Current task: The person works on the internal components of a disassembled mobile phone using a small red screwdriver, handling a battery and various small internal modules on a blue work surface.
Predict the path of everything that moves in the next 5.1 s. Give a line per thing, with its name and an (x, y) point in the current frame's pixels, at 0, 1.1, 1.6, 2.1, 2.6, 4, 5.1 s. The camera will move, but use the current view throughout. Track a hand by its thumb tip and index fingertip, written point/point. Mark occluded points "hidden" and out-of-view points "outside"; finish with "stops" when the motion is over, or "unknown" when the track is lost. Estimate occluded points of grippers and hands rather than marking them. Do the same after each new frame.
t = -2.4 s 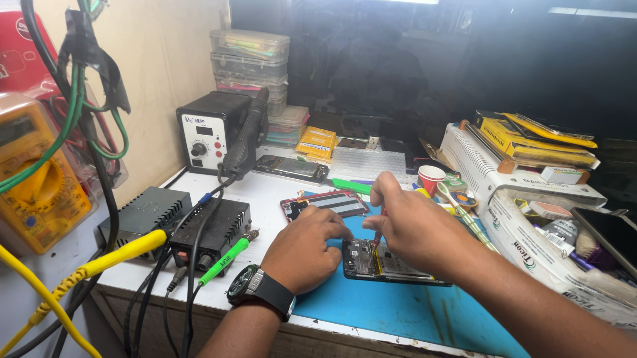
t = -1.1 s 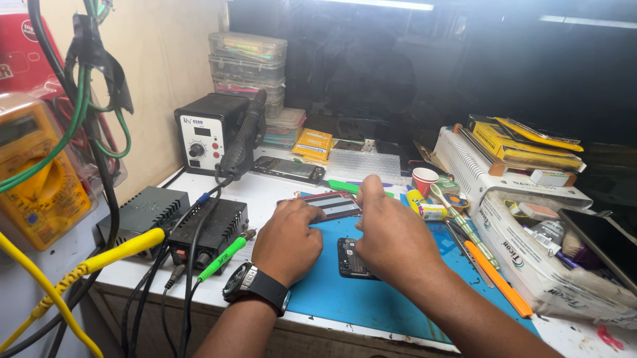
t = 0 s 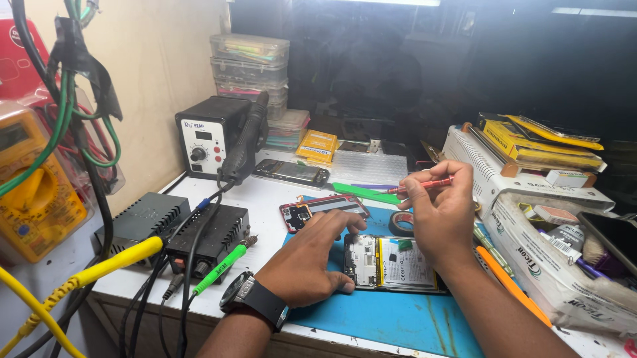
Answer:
small red screwdriver: (422, 185) (421, 187) (420, 187) (406, 192) (377, 192) (391, 192) (390, 226)
left hand: (356, 293)/(363, 231) (353, 296)/(367, 222) (354, 296)/(370, 214) (354, 292)/(356, 223) (318, 252)/(319, 215) (327, 252)/(336, 236) (331, 259)/(341, 255)
right hand: (410, 180)/(431, 170) (408, 183)/(429, 173) (409, 183)/(429, 174) (392, 190)/(410, 179) (361, 196)/(378, 177) (378, 196)/(397, 178) (378, 232)/(396, 212)

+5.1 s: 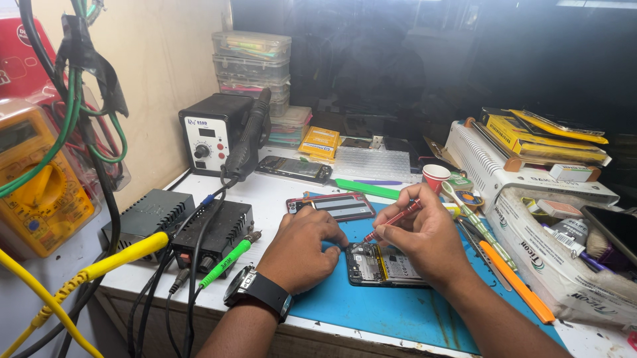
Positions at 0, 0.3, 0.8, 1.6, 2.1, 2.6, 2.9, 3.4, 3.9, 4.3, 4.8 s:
small red screwdriver: (392, 220) (395, 219) (390, 222) (390, 222) (388, 222) (387, 223) (388, 223) (371, 228) (353, 233) (357, 217) (356, 223)
left hand: (334, 253)/(343, 249) (335, 254)/(344, 250) (335, 254)/(344, 249) (334, 253)/(343, 250) (334, 255)/(345, 251) (335, 255)/(344, 252) (335, 255)/(344, 252) (333, 255)/(343, 251) (326, 246)/(334, 247) (323, 241)/(331, 245) (321, 240)/(328, 243)
right hand: (380, 226)/(398, 206) (382, 224)/(401, 204) (377, 228)/(395, 206) (377, 229)/(394, 209) (375, 230)/(393, 209) (375, 231)/(393, 208) (376, 231)/(392, 209) (362, 233)/(367, 211) (342, 217)/(358, 197) (345, 227)/(341, 202) (342, 220)/(361, 201)

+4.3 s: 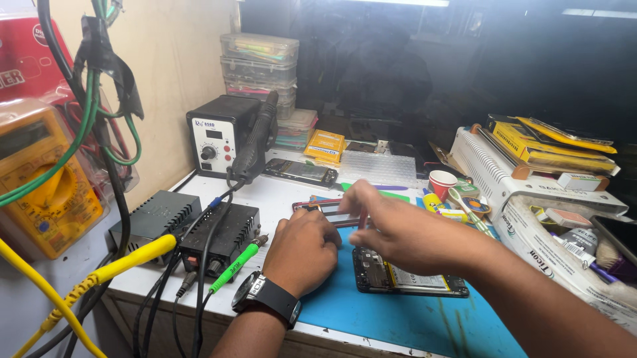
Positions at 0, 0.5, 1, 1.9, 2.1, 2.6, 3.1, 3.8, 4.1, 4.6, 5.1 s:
small red screwdriver: (361, 223) (361, 229) (360, 235) (384, 198) (383, 199) (387, 198) (382, 201) (383, 203) (385, 202) (401, 215) (409, 246)
left hand: (327, 246)/(334, 250) (325, 245)/(331, 248) (325, 245)/(333, 237) (326, 247)/(336, 233) (327, 246)/(337, 233) (327, 247)/(337, 232) (326, 248)/(338, 233) (325, 248)/(338, 236) (325, 247)/(337, 235) (331, 243)/(343, 233) (342, 255)/(346, 249)
right hand: (350, 233)/(345, 208) (346, 225)/(365, 207) (359, 234)/(354, 210) (375, 203)/(390, 187) (374, 204)/(389, 188) (379, 201)/(393, 186) (375, 204)/(389, 191) (376, 205)/(391, 192) (378, 203)/(393, 190) (391, 218)/(409, 206) (403, 249)/(417, 234)

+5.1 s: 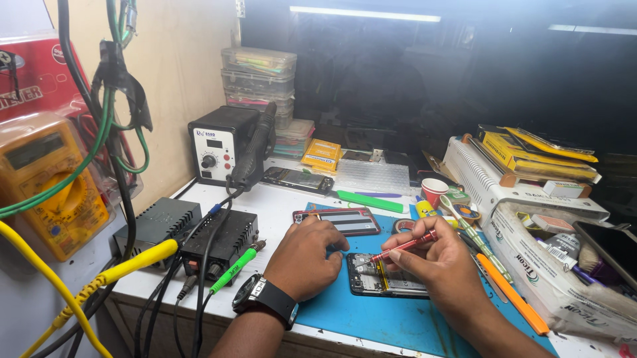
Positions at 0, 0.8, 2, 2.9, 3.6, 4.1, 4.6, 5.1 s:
small red screwdriver: (402, 248) (399, 252) (399, 253) (400, 253) (373, 251) (360, 249) (363, 242) (359, 238)
right hand: (396, 250)/(409, 236) (393, 256)/(408, 240) (394, 255)/(409, 241) (395, 255)/(407, 241) (365, 252)/(372, 233) (348, 238)/(367, 218) (357, 234)/(360, 224) (353, 250)/(361, 228)

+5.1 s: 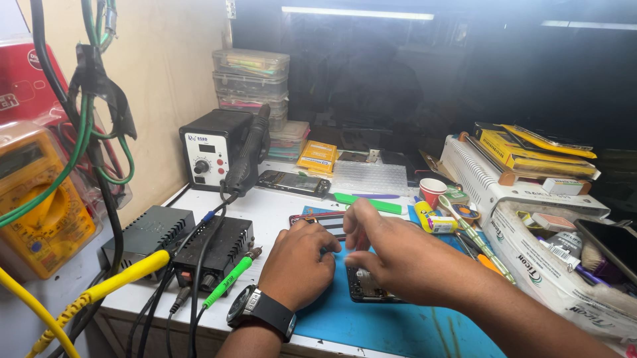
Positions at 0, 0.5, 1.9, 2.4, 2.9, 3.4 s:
small red screwdriver: (357, 245) hidden (467, 302) stops
red phone back cover: (330, 224) (330, 224) (330, 224) (330, 224) (336, 232) (340, 210)
left hand: (329, 257)/(335, 254) (327, 257)/(334, 253) outside/(425, 346) outside/(414, 351) (308, 247)/(308, 240) (306, 230)/(303, 218)
right hand: (351, 256)/(359, 233) (353, 252)/(350, 226) outside outside (481, 275)/(471, 269) (477, 281)/(472, 271)

